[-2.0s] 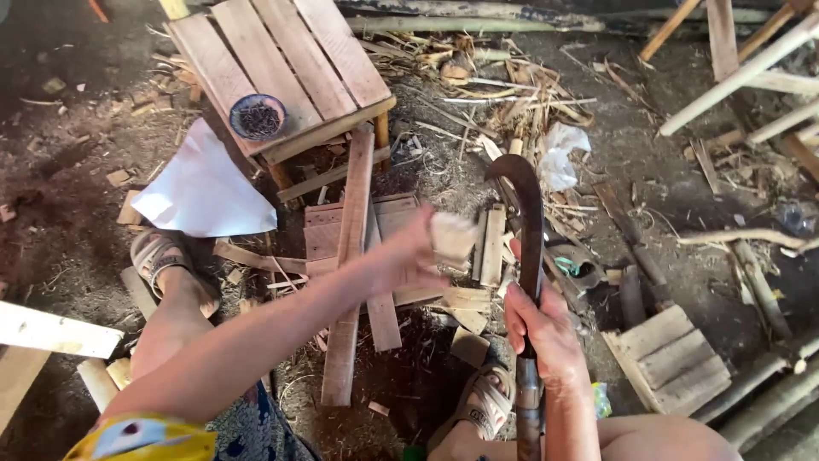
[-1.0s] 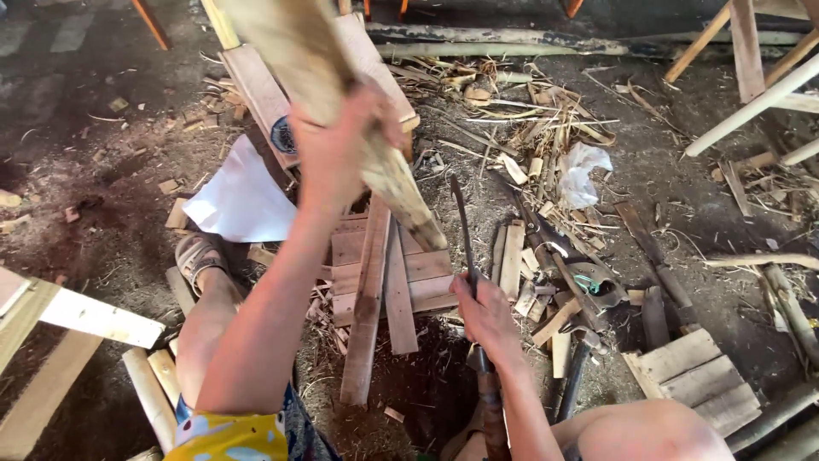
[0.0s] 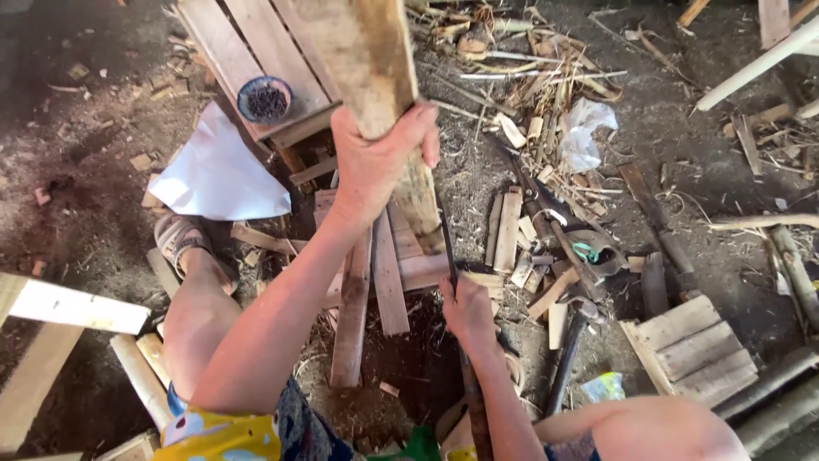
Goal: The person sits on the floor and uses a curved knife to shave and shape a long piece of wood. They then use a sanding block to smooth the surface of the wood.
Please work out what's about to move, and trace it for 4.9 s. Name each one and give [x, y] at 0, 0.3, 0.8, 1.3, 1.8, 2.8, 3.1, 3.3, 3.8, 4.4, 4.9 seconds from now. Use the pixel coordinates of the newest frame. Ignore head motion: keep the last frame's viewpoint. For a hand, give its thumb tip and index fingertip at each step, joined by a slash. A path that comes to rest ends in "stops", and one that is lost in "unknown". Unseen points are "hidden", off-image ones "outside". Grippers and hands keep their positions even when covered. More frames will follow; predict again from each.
long pale wooden plank: [384, 102] [383, 94] [371, 97] [385, 109] [382, 115] [397, 112] [387, 119] [396, 112] [325, 112] [248, 110] [296, 127]
curved hooked knife: [456, 288] [455, 279] [458, 277] [454, 280] [459, 279] [461, 282] [458, 289] [458, 284] [460, 273] [482, 278] [459, 285]
left hand: [429, 112]/[427, 122] [431, 106]/[425, 126] [428, 117]/[423, 143] [440, 126]/[436, 155] [438, 130]/[431, 162] [454, 127]/[433, 134] [441, 134]/[429, 140] [454, 153]/[444, 156] [423, 138]/[419, 169] [321, 93]/[335, 128] [361, 133]/[386, 150]
right hand: [446, 280]/[445, 301] [446, 266]/[445, 289] [448, 267]/[449, 287] [443, 275]/[444, 292] [443, 270]/[445, 291] [468, 293]/[447, 269] [438, 278]/[438, 296] [448, 280]/[438, 294] [437, 283]/[447, 293] [465, 277]/[460, 292] [445, 288]/[445, 282]

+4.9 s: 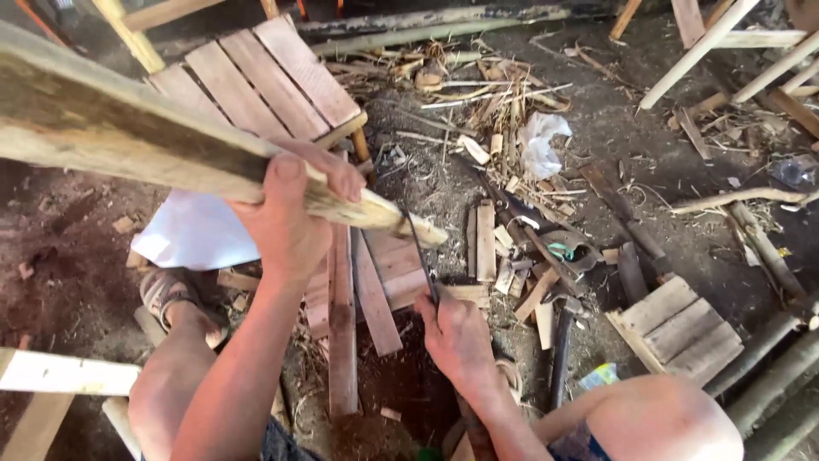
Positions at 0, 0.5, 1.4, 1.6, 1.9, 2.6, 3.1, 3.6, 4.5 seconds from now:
long pale wooden plank: [243, 166] [272, 170] [272, 174] [276, 172] [259, 177] [271, 187] [289, 194] [219, 196] [263, 202]
curved hooked knife: [435, 297] [455, 285] [460, 287] [447, 285] [454, 288] [474, 288] [444, 295] [489, 296] [483, 316]
left hand: [298, 164]/[326, 176] [342, 169]/[360, 180] [316, 157]/[344, 189] [332, 161]/[359, 184] [301, 161]/[339, 185] [177, 134]/[243, 145] [226, 154]/[282, 168] [15, 165]/[104, 164] [145, 176]/[246, 164]
right hand: [421, 301]/[422, 296] [439, 286]/[440, 299] [449, 291]/[458, 285] [439, 285]/[449, 298] [450, 309]/[459, 306] [457, 286]/[460, 288] [430, 299]/[445, 290] [473, 290]/[465, 285] [477, 292]/[465, 247]

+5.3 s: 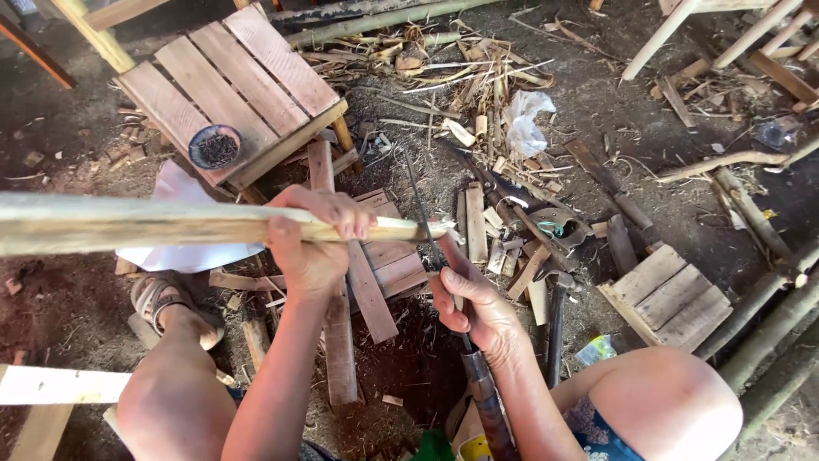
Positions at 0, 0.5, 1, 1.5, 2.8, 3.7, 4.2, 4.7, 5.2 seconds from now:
long pale wooden plank: [237, 224] [218, 250] [189, 240] [217, 252] [210, 266] [211, 279] [210, 211] [207, 219] [249, 182]
curved hooked knife: [450, 297] [445, 297] [471, 289] [440, 289] [468, 287] [454, 294] [457, 295] [417, 279] [362, 262]
left hand: [283, 216]/[330, 223] [305, 243]/[349, 240] [225, 234]/[292, 229] [301, 251]/[343, 244] [247, 258]/[304, 256] [257, 282]/[312, 280] [294, 207]/[294, 210] [104, 216]/[145, 175] [190, 185]/[234, 160]
right hand: [442, 269]/[437, 232] [435, 272]/[435, 226] [458, 256]/[439, 248] [433, 263]/[417, 235] [461, 245]/[437, 230] [449, 257]/[418, 247] [443, 258]/[430, 244] [398, 278]/[392, 278] [328, 284]/[318, 283]

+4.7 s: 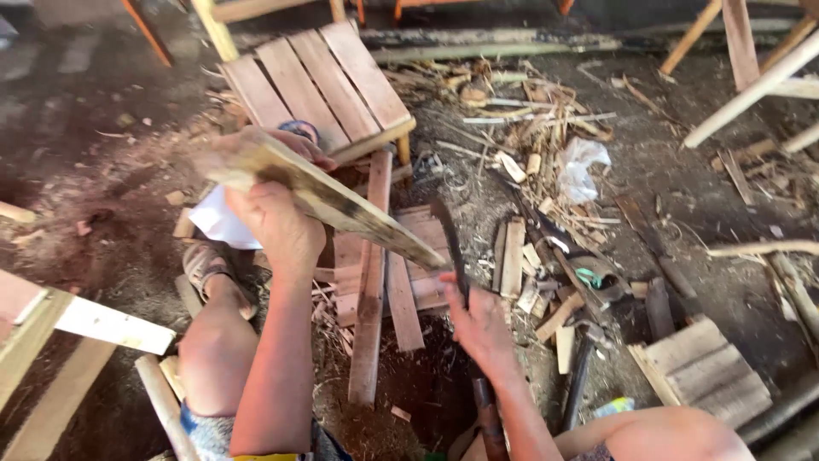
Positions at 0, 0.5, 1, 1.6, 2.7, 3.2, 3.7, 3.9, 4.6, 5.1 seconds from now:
long pale wooden plank: [320, 199] [361, 174] [397, 190] [393, 184] [379, 197] [388, 182] [389, 275] [374, 282] [249, 146] [205, 195]
curved hooked knife: [465, 295] [451, 261] [491, 262] [481, 262] [450, 291] [486, 276] [539, 280] [550, 283] [434, 297] [417, 292]
left hand: [253, 179]/[278, 152] [323, 167]/[349, 154] [368, 180]/[381, 175] [367, 166]/[367, 181] [350, 174]/[366, 171] [368, 161]/[377, 184] [405, 214]/[412, 217] [385, 206]/[360, 172] [326, 162]/[310, 146] [243, 197]/[255, 169]
right hand: [448, 290]/[439, 289] [421, 273]/[406, 272] [456, 273]/[438, 280] [451, 269]/[429, 281] [421, 282]/[415, 293] [457, 267]/[444, 281] [521, 255]/[502, 271] [530, 254]/[509, 271] [418, 291]/[412, 307] [407, 292]/[406, 283]

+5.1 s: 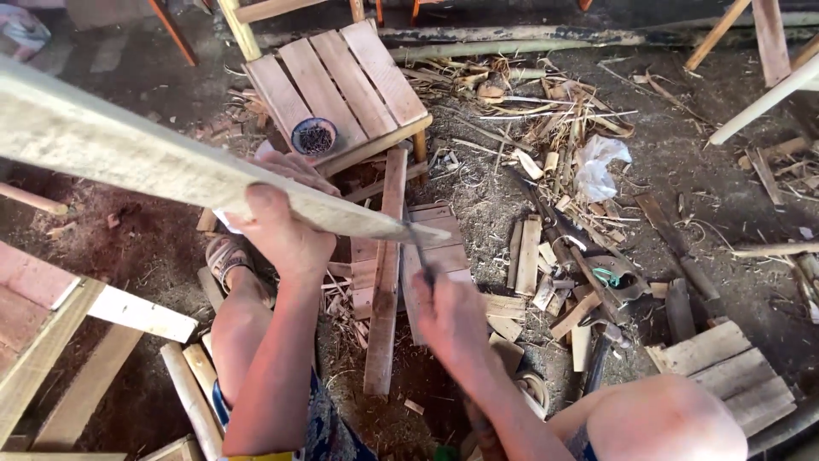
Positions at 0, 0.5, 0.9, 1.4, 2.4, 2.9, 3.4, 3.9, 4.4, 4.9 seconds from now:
long pale wooden plank: [230, 187] [236, 196] [249, 200] [368, 167] [325, 187] [316, 187] [319, 189] [323, 186] [321, 183] [315, 183]
curved hooked knife: [431, 284] [447, 273] [421, 309] [470, 287] [432, 279] [434, 282] [430, 282] [445, 285] [433, 289] [436, 292]
left hand: [266, 189]/[276, 163] [266, 200]/[270, 171] [291, 213]/[317, 198] [414, 204]/[408, 193] [361, 182]/[357, 174] [344, 185]/[328, 193] [353, 192]/[349, 201] [363, 181]/[361, 183] [362, 180]/[344, 166] [349, 175]/[354, 182]
right hand: [421, 284]/[420, 275] [438, 272]/[441, 275] [406, 301]/[412, 291] [459, 278]/[458, 288] [417, 277]/[423, 292] [418, 279]/[425, 299] [412, 275]/[422, 294] [433, 288]/[444, 299] [423, 286]/[428, 298] [417, 288]/[420, 298]

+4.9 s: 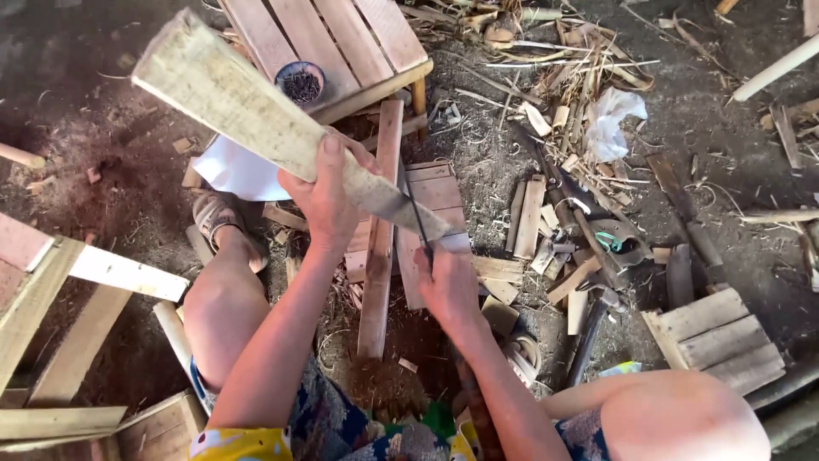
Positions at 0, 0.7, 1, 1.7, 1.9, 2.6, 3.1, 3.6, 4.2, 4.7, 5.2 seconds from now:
long pale wooden plank: [294, 143] [286, 140] [286, 143] [219, 142] [218, 129] [235, 152] [162, 161] [159, 164] [190, 156] [207, 160] [190, 148]
curved hooked knife: [431, 262] [445, 264] [446, 263] [452, 252] [459, 252] [462, 273] [450, 309] [450, 309] [450, 309] [450, 309] [448, 302]
left hand: [334, 134]/[339, 143] [327, 136]/[327, 135] [325, 136]/[341, 143] [181, 132]/[249, 124] [228, 125]/[284, 132] [124, 124]/[205, 127] [59, 142]/[156, 138] [82, 143]/[183, 153] [133, 140]/[224, 139] [158, 135]/[240, 141] [199, 130]/[259, 140]
right hand: [412, 258]/[415, 268] [428, 252]/[436, 268] [433, 252]/[439, 267] [442, 245]/[440, 258] [451, 245]/[447, 259] [446, 264]/[459, 246] [460, 256]/[449, 257] [443, 212]/[442, 214] [419, 213]/[417, 212] [441, 204]/[436, 212] [434, 263]/[468, 238]

